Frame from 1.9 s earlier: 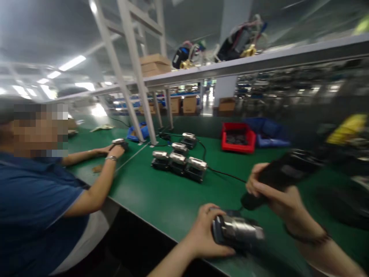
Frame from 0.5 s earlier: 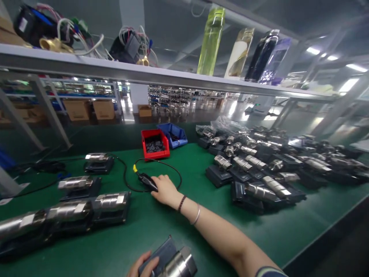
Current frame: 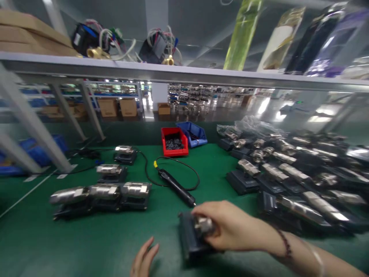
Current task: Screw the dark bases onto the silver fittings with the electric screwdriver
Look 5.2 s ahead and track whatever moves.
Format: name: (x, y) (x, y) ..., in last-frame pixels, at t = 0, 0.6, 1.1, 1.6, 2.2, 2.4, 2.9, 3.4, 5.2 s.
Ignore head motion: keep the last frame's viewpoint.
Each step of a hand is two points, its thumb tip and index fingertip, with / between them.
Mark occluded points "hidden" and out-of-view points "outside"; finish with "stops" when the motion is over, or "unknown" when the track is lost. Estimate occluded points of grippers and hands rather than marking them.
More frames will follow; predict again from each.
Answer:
black electric screwdriver: (178, 189) (178, 189) (176, 185) (275, 268) outside outside outside hidden outside
silver fitting with dark base: (199, 232) (222, 163) (227, 165) stops
silver fitting with dark base: (136, 195) (137, 197) (171, 231) (184, 250) (189, 254) (190, 255) (192, 255) (206, 275) (216, 270)
right hand: (208, 237)/(196, 223) (216, 157)/(217, 154) (173, 191)/(174, 181) outside/(266, 214) outside/(263, 266) outside/(255, 260) outside/(223, 258) unknown

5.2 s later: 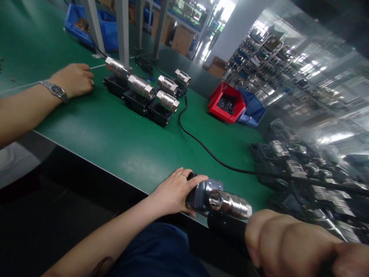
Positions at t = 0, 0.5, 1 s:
black electric screwdriver: (277, 242) (262, 235) outside
left hand: (193, 217)/(206, 178) (191, 216)/(207, 179) (182, 206)/(201, 179)

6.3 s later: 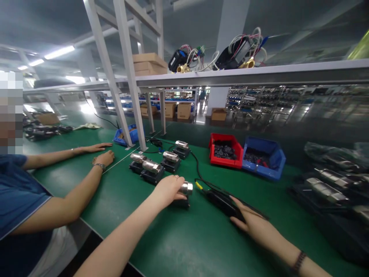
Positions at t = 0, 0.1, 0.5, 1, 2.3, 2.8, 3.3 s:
black electric screwdriver: (226, 205) (232, 208) (340, 265) (306, 259) (262, 243) (286, 268) (239, 225)
silver fitting with dark base: (182, 192) (186, 203) (195, 238) (209, 248) (213, 253) (213, 249) outside
left hand: (183, 199)/(181, 185) (188, 212)/(184, 195) (192, 260)/(193, 218) (198, 267)/(200, 237) (201, 270)/(202, 236) (202, 273)/(201, 237) outside/(222, 255)

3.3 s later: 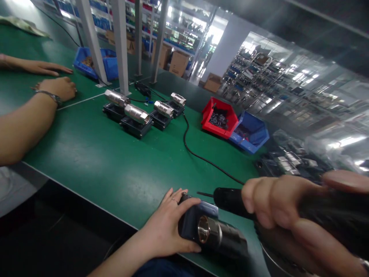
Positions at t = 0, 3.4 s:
black electric screwdriver: (297, 209) (348, 231)
left hand: (195, 259)/(199, 204) (177, 233)/(197, 204)
right hand: (307, 229)/(344, 191) outside

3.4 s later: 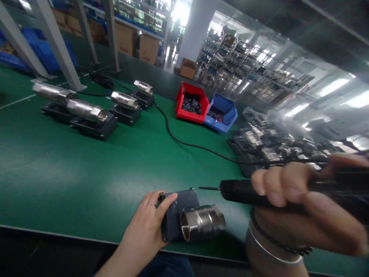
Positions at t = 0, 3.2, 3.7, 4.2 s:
black electric screwdriver: (291, 194) (194, 158) (183, 153) (286, 187)
silver fitting with dark base: (90, 118) (90, 118) (89, 125) (142, 205)
left hand: (161, 228)/(175, 196) (120, 179)/(125, 168) (102, 139)/(80, 125) (124, 219)/(124, 186)

